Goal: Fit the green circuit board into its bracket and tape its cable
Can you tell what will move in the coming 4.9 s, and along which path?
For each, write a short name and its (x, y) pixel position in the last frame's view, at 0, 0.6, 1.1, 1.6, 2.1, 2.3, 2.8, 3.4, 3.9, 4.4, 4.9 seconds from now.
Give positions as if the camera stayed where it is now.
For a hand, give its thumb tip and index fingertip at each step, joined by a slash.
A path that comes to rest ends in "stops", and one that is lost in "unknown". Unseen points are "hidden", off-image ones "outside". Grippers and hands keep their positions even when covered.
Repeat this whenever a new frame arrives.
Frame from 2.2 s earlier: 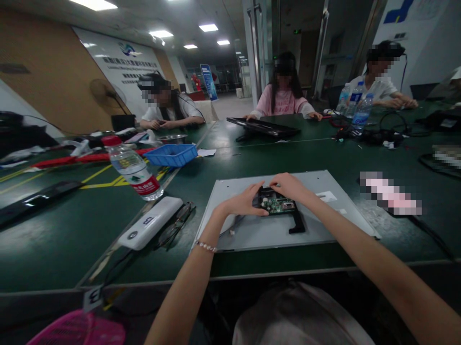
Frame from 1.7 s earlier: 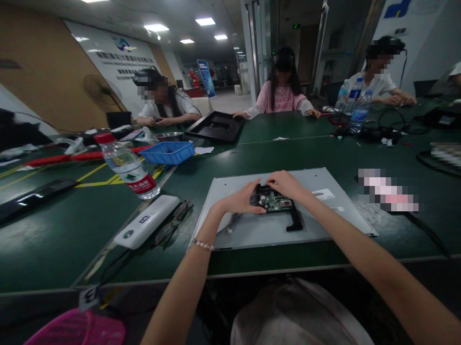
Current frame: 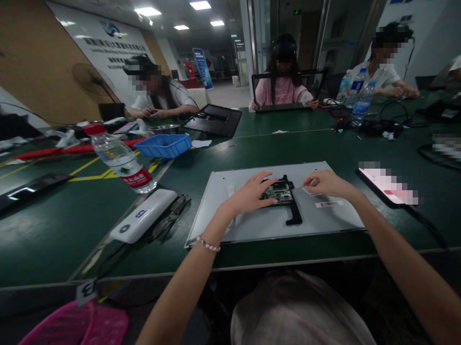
long white tape strip: (231, 191) (231, 191) (231, 191) (231, 191) (231, 191) (233, 199) (236, 205) (240, 213) (240, 216) (238, 216) (236, 214)
short white tape strip: (308, 190) (298, 193) (298, 194) stops
left hand: (276, 202)/(280, 180) (283, 200)/(289, 184) (290, 205)/(298, 200) (290, 204)/(299, 196) (235, 187)/(236, 178) (231, 193)/(234, 185) (229, 190)/(229, 193) (240, 213)/(242, 206) (243, 213)/(239, 201) (238, 210)/(234, 194) (230, 203)/(233, 193)
right hand: (309, 190)/(304, 188) (302, 192)/(301, 192) (300, 196)/(299, 196) (300, 195)/(297, 196) (306, 187)/(302, 188) (303, 197)/(297, 197) (284, 208)/(277, 208) (247, 240)/(241, 224) (248, 249)/(244, 226) (253, 247)/(245, 229) (302, 188)/(295, 186)

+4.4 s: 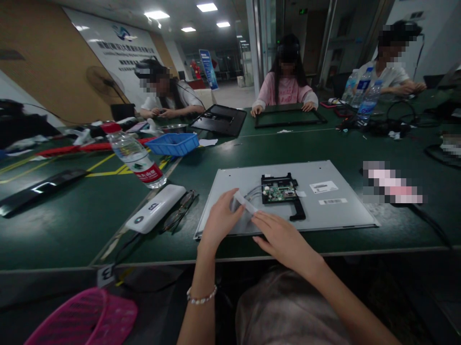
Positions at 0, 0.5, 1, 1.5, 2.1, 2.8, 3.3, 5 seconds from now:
long white tape strip: (246, 203) (244, 203) (238, 195) hidden hidden hidden hidden hidden
short white tape strip: (301, 194) (301, 194) (301, 193) (312, 187) stops
left hand: (243, 204)/(239, 190) (236, 198)/(239, 189) (228, 184)/(232, 185) (265, 177)/(264, 172) (267, 167)/(269, 168) (270, 191)/(268, 168) (268, 202)/(266, 175) (268, 202)/(268, 175)
right hand: (257, 238)/(250, 222) (304, 184)/(298, 182) (302, 195)/(298, 193) (315, 184)/(314, 185) (318, 183)/(316, 183) (316, 185)/(313, 183) (311, 180)/(307, 178) (269, 175)/(266, 177)

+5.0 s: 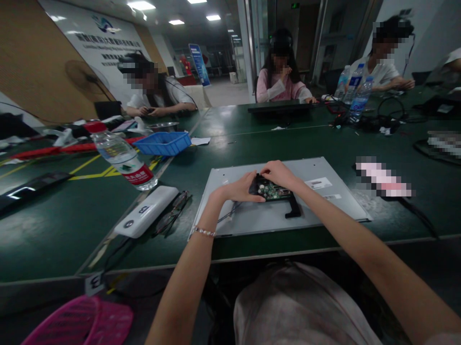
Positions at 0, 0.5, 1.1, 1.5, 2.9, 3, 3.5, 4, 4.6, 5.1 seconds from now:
short white tape strip: (308, 183) (308, 183) (308, 183) (308, 183) (308, 183) (308, 183) (306, 185) (294, 187) stops
left hand: (264, 201)/(263, 173) (264, 203)/(263, 174) (264, 201)/(264, 175) (264, 201)/(265, 173) (269, 197)/(263, 163) (274, 196)/(271, 164) (282, 197)/(288, 186) (283, 198)/(294, 185) (285, 201)/(294, 192) (285, 200)/(295, 187)
right hand: (264, 174)/(261, 176) (267, 177)/(259, 178) (267, 175)/(260, 177) (266, 174)/(259, 175) (280, 165)/(277, 167) (293, 169)/(290, 171) (308, 186)/(305, 186) (296, 186)/(293, 187) (295, 190)/(289, 177) (296, 187)/(295, 187)

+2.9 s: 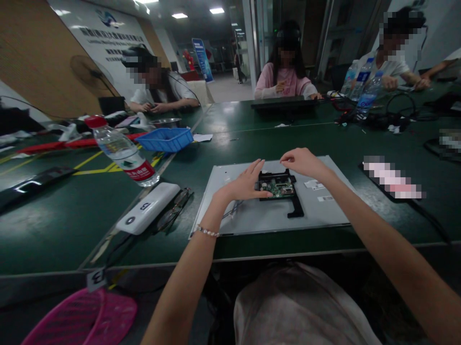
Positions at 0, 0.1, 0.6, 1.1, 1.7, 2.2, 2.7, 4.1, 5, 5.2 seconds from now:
short white tape strip: (309, 184) (309, 184) (311, 185) (299, 187) (299, 186) (301, 187) (311, 180) (312, 181) (316, 181) (316, 181)
left hand: (271, 197)/(266, 161) (276, 195)/(273, 162) (284, 197)/(291, 185) (286, 198)/(298, 185) (288, 200)/(298, 191) (287, 199)/(299, 187) (268, 173)/(271, 165) (264, 185)/(260, 163) (263, 202)/(263, 172) (264, 203)/(263, 171)
right hand: (283, 164)/(280, 165) (297, 168)/(293, 169) (312, 185)/(308, 185) (300, 185)/(296, 186) (298, 189)/(292, 175) (300, 186)/(298, 186) (311, 178)/(309, 175) (310, 176)/(307, 176) (265, 172)/(267, 169) (264, 172)/(264, 165)

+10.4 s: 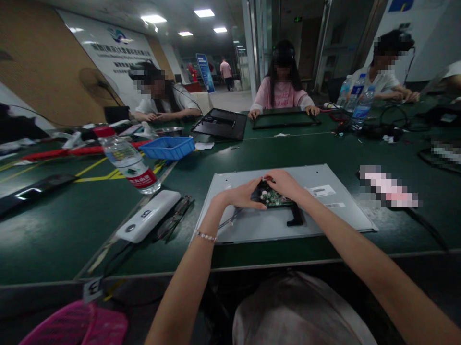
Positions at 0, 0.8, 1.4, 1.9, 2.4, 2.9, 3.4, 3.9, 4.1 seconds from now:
right hand: (268, 180)/(263, 179) (268, 180)/(264, 181) (273, 182)/(264, 182) (276, 180)/(266, 180) (277, 176)/(270, 176) (306, 182)/(300, 178) (307, 189)/(303, 189) (308, 182)/(306, 182) (308, 186)/(303, 182)

